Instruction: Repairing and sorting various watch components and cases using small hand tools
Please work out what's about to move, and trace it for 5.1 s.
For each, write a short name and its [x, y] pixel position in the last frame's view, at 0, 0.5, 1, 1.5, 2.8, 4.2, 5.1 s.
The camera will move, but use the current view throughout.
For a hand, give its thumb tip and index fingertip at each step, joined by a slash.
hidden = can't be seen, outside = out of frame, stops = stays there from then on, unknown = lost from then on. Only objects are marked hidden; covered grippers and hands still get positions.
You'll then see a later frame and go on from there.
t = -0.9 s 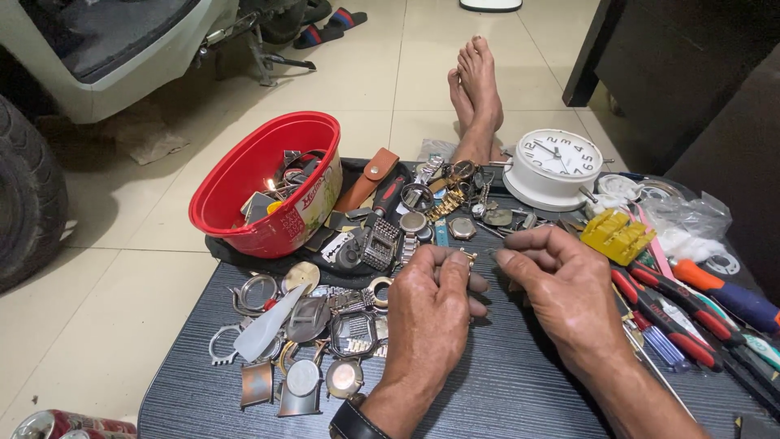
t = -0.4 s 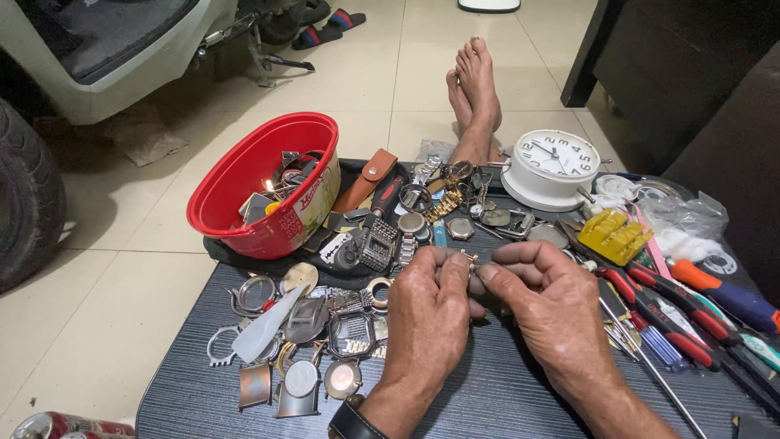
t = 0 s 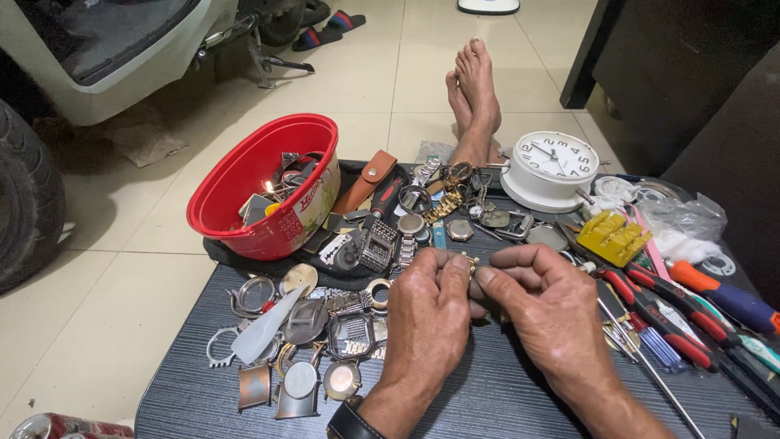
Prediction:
gold metal watch with link band: [472, 263] [473, 270] [490, 295] [498, 302] [500, 310] [500, 310] [485, 270]
small white-headed watchmaker's hammer: [586, 267] [586, 267] [586, 267] [580, 270] [537, 291] [542, 285] [556, 261]
long thin metal rod: [650, 368] [650, 368] [650, 368] [598, 325] [571, 319] stops
left hand: [462, 264]/[470, 274] [464, 267]/[476, 287] [490, 307]/[502, 299] [501, 307]/[495, 309] [503, 315]/[496, 313] [502, 313]/[493, 315] [491, 278]/[482, 279]
right hand: [487, 281]/[489, 266] [487, 285]/[483, 270] [509, 289]/[501, 287] [599, 294]/[624, 310] [569, 343]/[576, 339] [566, 338]/[575, 336] [600, 304]/[609, 295]

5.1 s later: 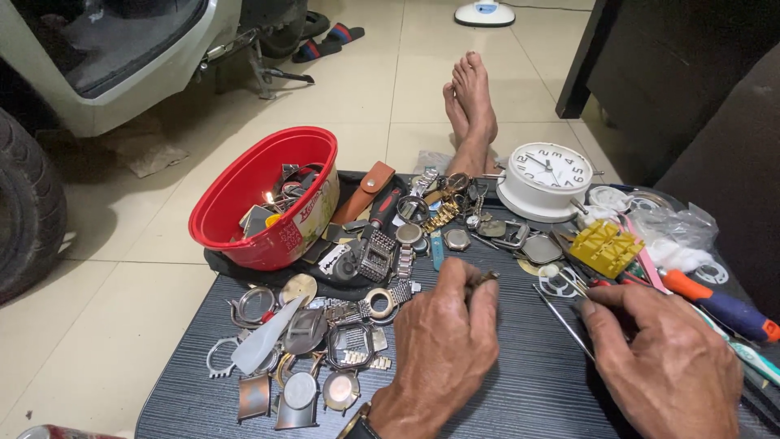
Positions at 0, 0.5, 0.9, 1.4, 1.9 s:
gold metal watch with link band: [483, 279] [464, 307] [483, 293] [483, 301] [451, 263]
small white-headed watchmaker's hammer: [552, 271] [544, 287] [538, 292] hidden hidden
left hand: [488, 287]/[480, 288] [498, 298]/[508, 276] [498, 301]/[490, 266] [501, 308]/[488, 286] [446, 268]/[452, 264]
right hand: [596, 313]/[605, 304] [590, 324]/[591, 307] [555, 330]/[552, 317] [510, 293]/[497, 310] [482, 298]/[482, 295]

